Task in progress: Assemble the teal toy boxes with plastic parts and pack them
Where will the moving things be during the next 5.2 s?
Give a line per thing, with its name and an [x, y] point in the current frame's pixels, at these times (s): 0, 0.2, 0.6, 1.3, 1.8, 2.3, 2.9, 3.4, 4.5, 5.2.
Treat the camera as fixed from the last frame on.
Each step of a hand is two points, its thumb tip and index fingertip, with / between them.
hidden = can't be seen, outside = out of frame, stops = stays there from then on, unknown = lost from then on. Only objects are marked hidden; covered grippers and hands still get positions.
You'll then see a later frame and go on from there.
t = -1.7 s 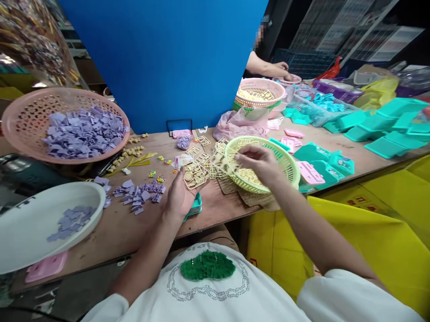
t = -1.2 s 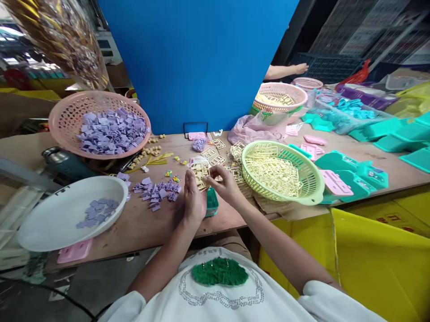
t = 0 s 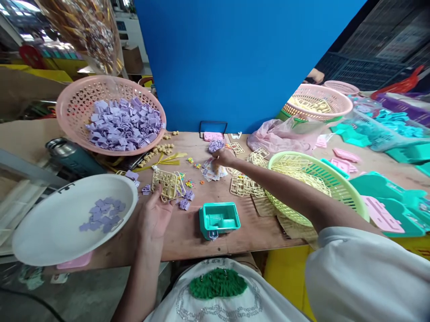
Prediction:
bunch of cream plastic frames: [167, 184] [162, 190] [168, 193] [218, 211] [220, 212] [218, 215] stops
small sticker sheet: [214, 167] [214, 162] [221, 209] hidden hidden hidden hidden hidden hidden hidden
tiny colourful toy figure: hidden hidden hidden hidden hidden [190, 186] [198, 173] [218, 207] hidden hidden
pink plastic lid: [213, 136] [213, 136] [213, 136] [213, 136] [213, 136] [213, 136] [213, 136] [213, 136] [213, 136] [203, 135]
left hand: [161, 186]/[161, 180] [156, 187]/[154, 183] [162, 193]/[160, 185] [218, 219]/[213, 207] [215, 220]/[209, 195] [222, 229]/[218, 208] [216, 230]/[203, 199] [215, 227]/[200, 197] [217, 225]/[204, 197] [211, 227]/[200, 198]
right hand: [211, 162]/[214, 161] [216, 156]/[220, 158] [227, 212]/[231, 210] [233, 214]/[225, 211] [231, 213]/[218, 199] [205, 181]/[202, 182] [197, 174]/[197, 174] [220, 202]/[224, 202] [223, 151]/[223, 156] unknown

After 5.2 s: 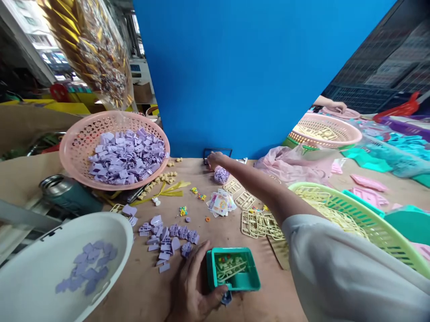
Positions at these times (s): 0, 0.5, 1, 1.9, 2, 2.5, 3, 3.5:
teal toy house box: [232, 271] [236, 286] [243, 307] [219, 276] [222, 279] [234, 286] [232, 293] [242, 300]
pink plastic lid: [209, 164] [199, 164] [238, 258] [225, 263] [226, 267] [234, 267] [233, 271] outside
left hand: [221, 286]/[206, 243] [178, 257]/[188, 237] [241, 297]/[214, 239] [234, 290]/[216, 245] [234, 289]/[217, 245] [235, 291]/[219, 244] [235, 294]/[217, 242] outside/[221, 264]

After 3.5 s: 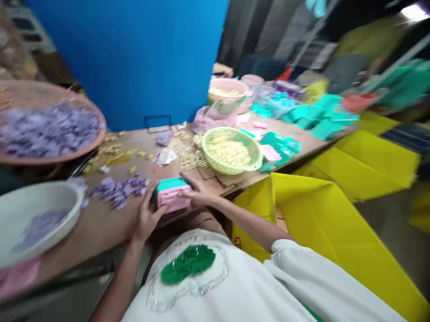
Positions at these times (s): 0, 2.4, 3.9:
teal toy house box: [171, 189] hidden [269, 143]
pink plastic lid: [175, 199] hidden [277, 134]
teal toy house box: hidden [216, 136] [176, 191]
left hand: [173, 201]/[162, 183] [183, 176]/[169, 152] unknown
right hand: [179, 195]/[177, 169] [215, 134]/[216, 136] [169, 154]/[168, 148]

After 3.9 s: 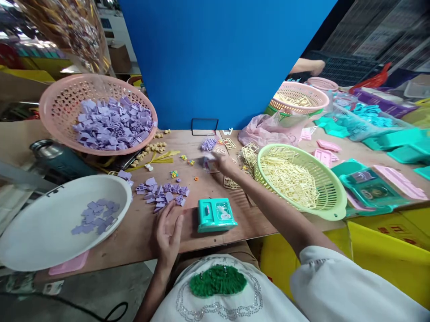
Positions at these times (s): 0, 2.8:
right hand: [210, 164]/[208, 156] [211, 131]/[214, 128]

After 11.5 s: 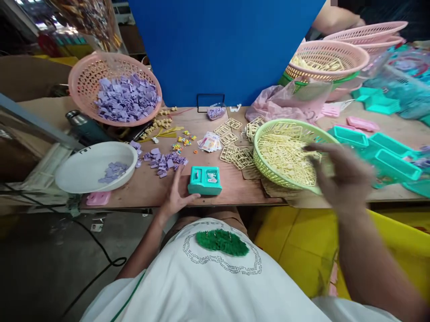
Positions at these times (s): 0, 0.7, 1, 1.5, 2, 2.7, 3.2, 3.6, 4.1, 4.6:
small purple plastic door: hidden hidden hidden hidden [127, 110] [154, 162] [178, 173] [191, 164] [190, 170] hidden
left hand: [197, 193]/[180, 165] [148, 174]/[149, 167] [146, 184]/[148, 175] [145, 182]/[144, 175] [145, 182]/[145, 174] [157, 175]/[148, 160] [171, 172]/[177, 173] [194, 181]/[186, 161] [195, 185]/[190, 171] [194, 186]/[189, 177]
right hand: [277, 168]/[270, 159] [180, 153]/[177, 152] [153, 132]/[149, 132] [132, 110]/[130, 110] [121, 116]/[128, 114] [151, 164]/[159, 161] [184, 180]/[181, 164] [194, 167]/[189, 157] [194, 172]/[187, 169] [195, 175]/[184, 174]

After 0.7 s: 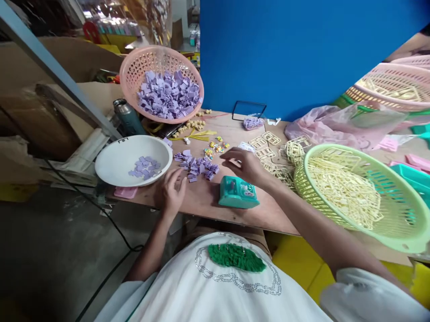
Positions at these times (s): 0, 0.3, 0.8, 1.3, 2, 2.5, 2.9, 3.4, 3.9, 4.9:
small purple plastic door: hidden hidden hidden [167, 106] [202, 170] [227, 187] [242, 180] [232, 184] hidden hidden
left hand: [183, 178]/[183, 169] [178, 187]/[180, 178] [176, 185]/[177, 176] [176, 185]/[177, 176] [204, 185]/[198, 166] [224, 187]/[223, 185] [239, 198]/[227, 172] [234, 201]/[227, 183] [231, 201]/[224, 188] [230, 204]/[218, 184]
right hand: [222, 162]/[218, 160] [192, 133]/[188, 133] [173, 106]/[171, 106] [160, 111]/[166, 109] [201, 172]/[206, 169] [242, 200]/[236, 179] [246, 184]/[238, 171] [237, 187]/[227, 181] [238, 191]/[224, 187] [234, 189]/[226, 197]

